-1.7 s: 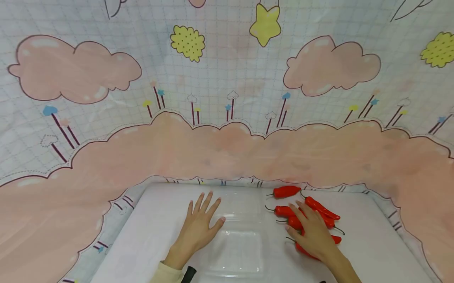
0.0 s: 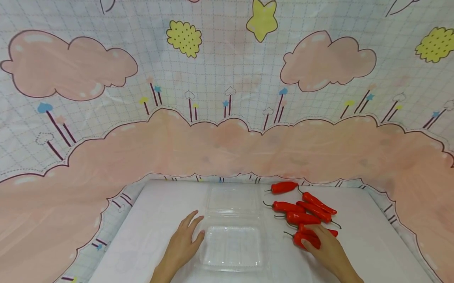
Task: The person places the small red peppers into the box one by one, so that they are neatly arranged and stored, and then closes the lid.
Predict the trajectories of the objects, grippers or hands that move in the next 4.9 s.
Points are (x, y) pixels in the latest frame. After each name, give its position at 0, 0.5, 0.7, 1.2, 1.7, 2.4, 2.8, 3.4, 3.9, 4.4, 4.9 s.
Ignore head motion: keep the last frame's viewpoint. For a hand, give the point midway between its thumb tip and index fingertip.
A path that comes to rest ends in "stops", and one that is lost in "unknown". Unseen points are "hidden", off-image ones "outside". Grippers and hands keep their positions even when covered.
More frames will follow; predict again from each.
small red pepper: (309, 242) (309, 241) (309, 242) (307, 243) (307, 243) (304, 235) (295, 229) (283, 225) (272, 225) (260, 226) (247, 228)
right hand: (297, 236) (299, 240) (300, 241) (299, 245) (298, 246) (297, 238) (287, 230) (275, 227) (263, 226) (251, 227) (238, 230)

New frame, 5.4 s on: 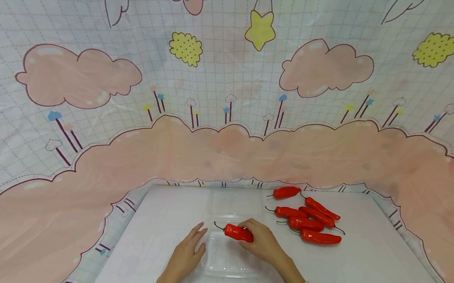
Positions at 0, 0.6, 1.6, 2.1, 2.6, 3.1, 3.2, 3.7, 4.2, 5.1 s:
right hand: (233, 235) (230, 236) (227, 237) (230, 236) (230, 228) (236, 222) (237, 221) (246, 218) (256, 218) (277, 221)

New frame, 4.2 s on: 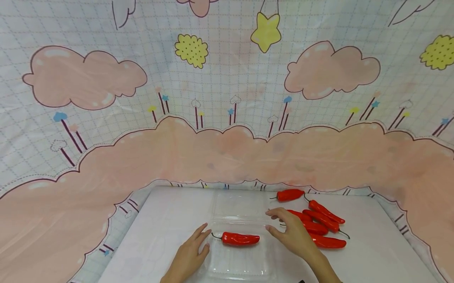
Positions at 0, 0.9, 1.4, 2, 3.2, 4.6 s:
right hand: (260, 221) (281, 224) (291, 227) (299, 227) (306, 233) (307, 243)

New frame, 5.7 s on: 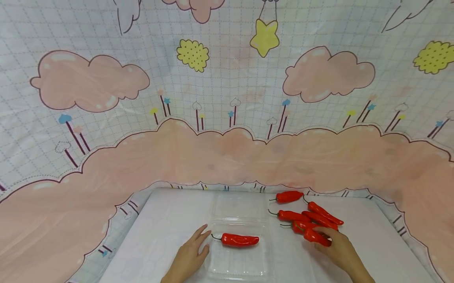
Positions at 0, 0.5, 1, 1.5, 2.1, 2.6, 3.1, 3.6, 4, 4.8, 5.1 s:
small red pepper: (320, 239) (312, 234) (306, 236) (294, 239) (281, 242) (272, 245) (263, 244) (255, 242) (249, 244) (242, 249) (241, 249)
right hand: (308, 238) (301, 234) (292, 235) (281, 239) (268, 241) (258, 244) (248, 244) (241, 242) (236, 245) (228, 250) (227, 250)

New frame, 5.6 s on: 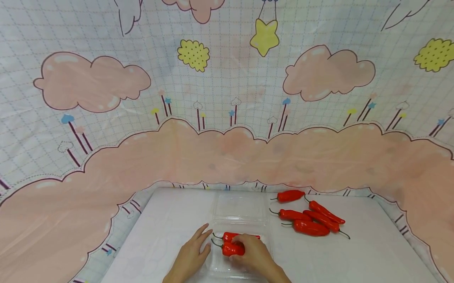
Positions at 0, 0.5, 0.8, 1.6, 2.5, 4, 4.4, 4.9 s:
right hand: (226, 251) (225, 256) (225, 256) (230, 246) (245, 228) (282, 217) (289, 217) (296, 219)

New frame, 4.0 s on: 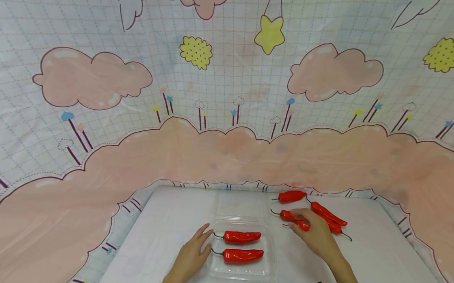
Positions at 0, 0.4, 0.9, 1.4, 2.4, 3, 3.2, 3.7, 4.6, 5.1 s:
right hand: (284, 219) (291, 218) (298, 221) (302, 223) (303, 227) (302, 230) (302, 231) (302, 231) (299, 223) (294, 221)

